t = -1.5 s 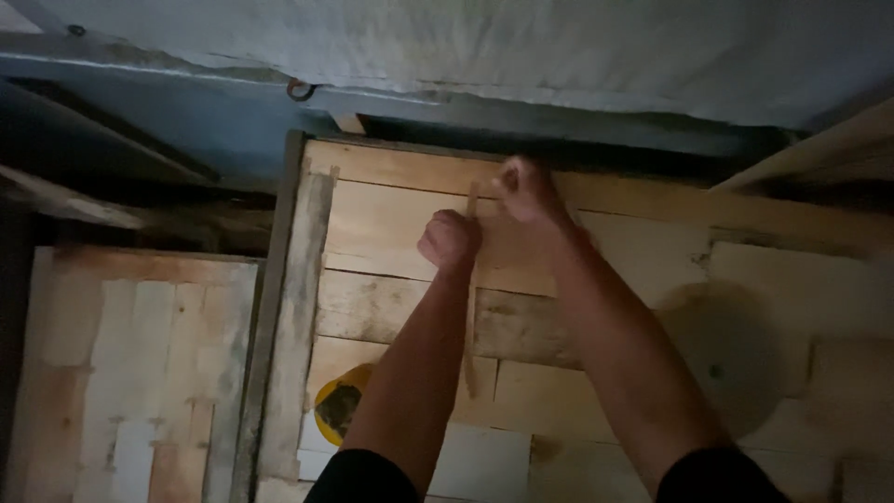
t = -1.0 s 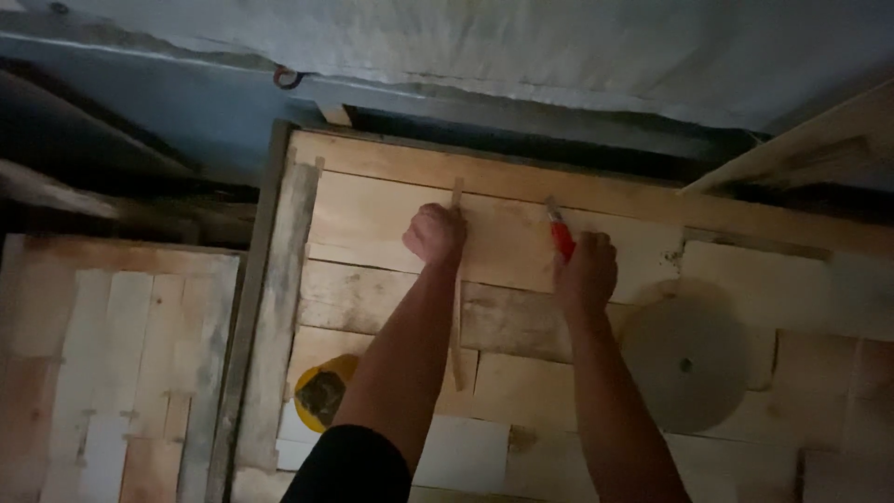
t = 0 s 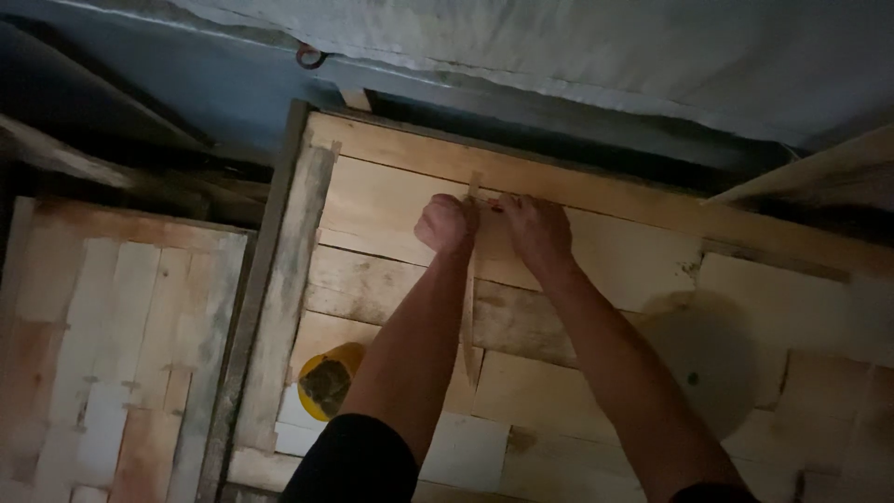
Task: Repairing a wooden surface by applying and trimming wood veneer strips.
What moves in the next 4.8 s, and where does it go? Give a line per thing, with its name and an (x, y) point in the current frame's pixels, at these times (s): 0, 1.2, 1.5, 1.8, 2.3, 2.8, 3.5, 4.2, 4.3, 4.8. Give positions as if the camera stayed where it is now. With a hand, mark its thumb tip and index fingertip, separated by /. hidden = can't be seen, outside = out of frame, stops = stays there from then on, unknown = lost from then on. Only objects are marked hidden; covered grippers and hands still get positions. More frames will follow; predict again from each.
red utility knife: (499, 208) (520, 212) (561, 211) (573, 219) stops
long thin brown veneer tape strip: (471, 284) (472, 285) (470, 279) (472, 274) (459, 283) (465, 295) (451, 364) stops
left hand: (465, 200)/(452, 214) (467, 201)/(453, 213) (465, 194)/(452, 208) (463, 196)/(452, 217) (468, 191)/(446, 207) (457, 212)/(454, 227) (491, 333)/(449, 277) (492, 328)/(451, 275) (492, 331)/(452, 275) (492, 321)/(452, 268)
right hand: (517, 217)/(508, 196) (536, 220)/(526, 207) (569, 227)/(577, 212) (534, 191)/(538, 204) (457, 182)/(485, 186) (463, 183)/(485, 191) (465, 176)/(490, 182) (495, 129)/(499, 165) (487, 116)/(485, 148) (471, 114)/(470, 143)

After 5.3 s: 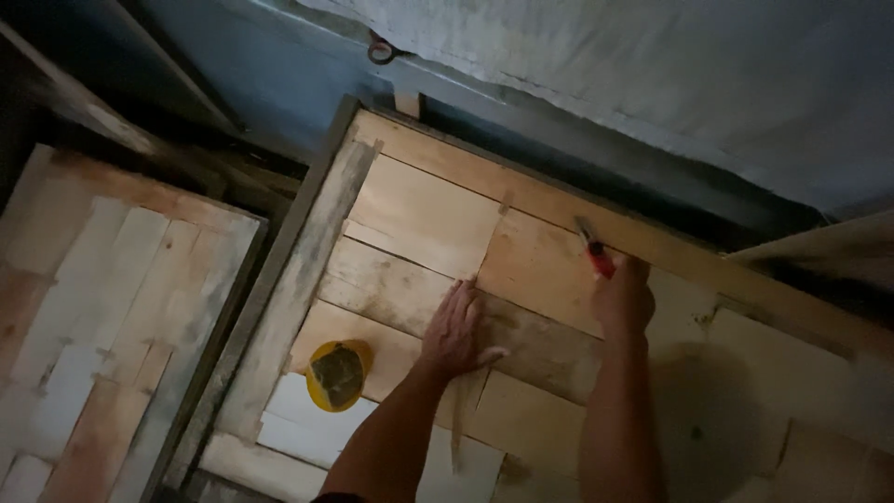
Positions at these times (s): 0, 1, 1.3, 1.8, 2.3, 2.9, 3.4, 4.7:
red utility knife: (599, 257) (546, 193) (551, 192) (561, 187) (533, 205) (543, 194) (554, 195) (549, 205)
right hand: (600, 274)/(622, 258) (527, 199)/(538, 204) (538, 191)/(544, 195) (534, 196)/(540, 194) (514, 209)/(520, 209) (531, 191)/(537, 194) (533, 193)/(529, 202) (527, 210)/(532, 209)

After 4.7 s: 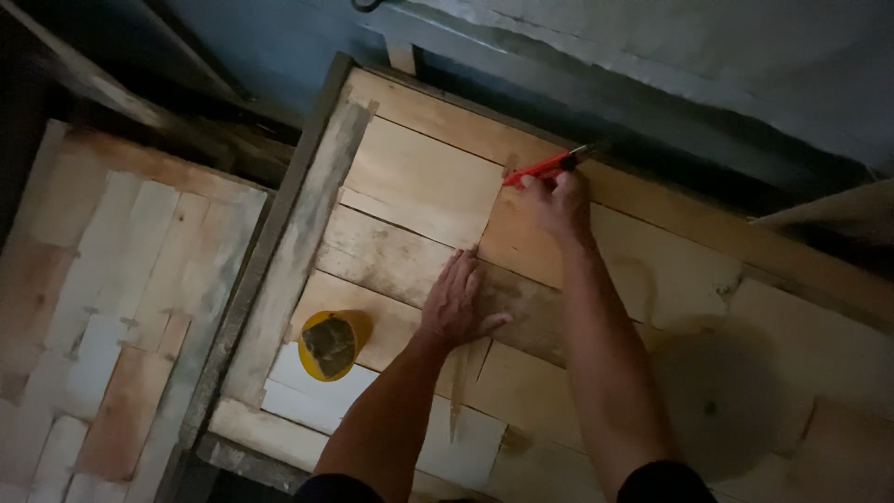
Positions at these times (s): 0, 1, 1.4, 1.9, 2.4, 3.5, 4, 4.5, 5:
red utility knife: (548, 166) (609, 188) (617, 265) stops
long thin brown veneer tape strip: (461, 355) (460, 351) (459, 351) (444, 387) (445, 404) (443, 407) (449, 404) (428, 456) (391, 477)
left hand: (510, 318)/(480, 264) (510, 314)/(480, 257) (502, 313)/(475, 261) (485, 345)/(470, 286) (473, 363)/(452, 313) (460, 354)/(450, 308) (419, 332)/(450, 315) (392, 447)/(436, 395) (343, 414)/(399, 411)
right hand: (527, 175)/(532, 173) (567, 196)/(584, 188) (599, 287)/(630, 284) (473, 269)/(495, 230) (496, 272)/(487, 246) (477, 293)/(477, 244) (479, 290)/(478, 278) (455, 376)/(461, 368) (397, 457)/(399, 450)

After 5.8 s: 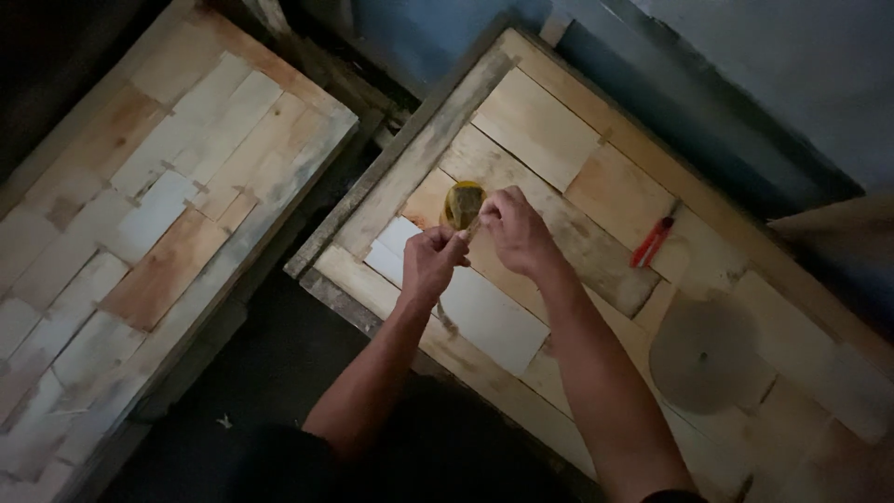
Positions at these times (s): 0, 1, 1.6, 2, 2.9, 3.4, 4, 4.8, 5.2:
long thin brown veneer tape strip: (440, 293) (457, 270) (450, 264) (458, 266) (460, 267) (470, 278) (525, 289) (550, 241) (547, 239)
left hand: (465, 232)/(463, 248) (452, 217)/(455, 234) (457, 228)/(454, 237) (460, 216)/(456, 223) (461, 216)/(454, 219) (475, 251)/(473, 255) (535, 267)/(530, 271) (558, 197)/(550, 205) (565, 189)/(552, 206)
right hand: (485, 216)/(489, 215) (458, 206)/(480, 182) (490, 184)/(486, 188) (459, 205)/(480, 192) (461, 203)/(485, 191) (515, 200)/(520, 202) (552, 255)/(552, 255) (577, 184)/(581, 186) (571, 182)/(574, 184)

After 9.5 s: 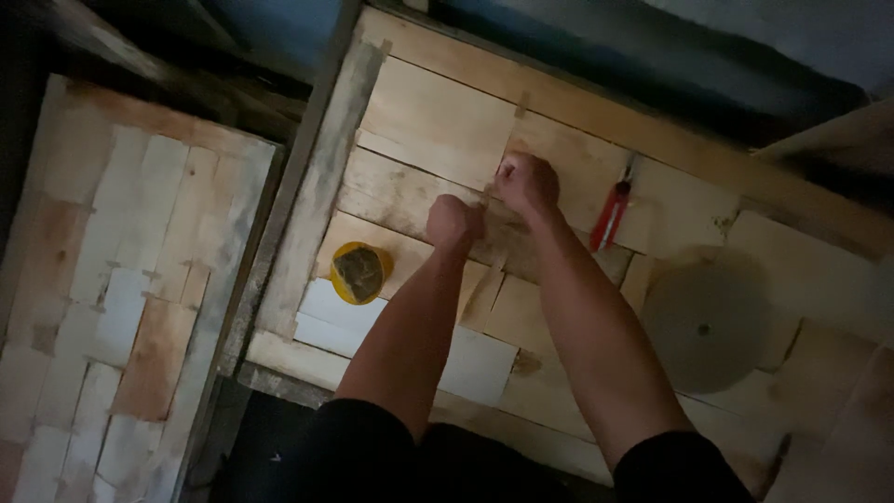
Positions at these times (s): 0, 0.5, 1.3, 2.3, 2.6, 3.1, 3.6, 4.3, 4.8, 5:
red utility knife: (613, 208) (613, 208) (613, 208) (595, 189) (544, 205) (497, 211) (498, 212) (508, 221) stops
long thin brown veneer tape strip: (496, 263) (495, 263) (494, 255) (485, 266) (480, 264) (481, 265) (479, 263) stops
left hand: (485, 202)/(463, 217) (484, 202)/(461, 217) (486, 196)/(467, 223) (476, 202)/(465, 225) (473, 204)/(462, 222) (474, 203)/(456, 222) (474, 200)/(457, 219) (467, 207)/(456, 221) (461, 198)/(464, 213) (461, 192)/(467, 216)
right hand: (500, 176)/(504, 178) (493, 176)/(506, 174) (481, 181)/(506, 173) (586, 206)/(632, 185) (549, 218)/(557, 190) (515, 223)/(506, 204) (513, 219)/(511, 208) (527, 237)/(511, 220) (528, 235)/(519, 218) (524, 224)/(521, 209)

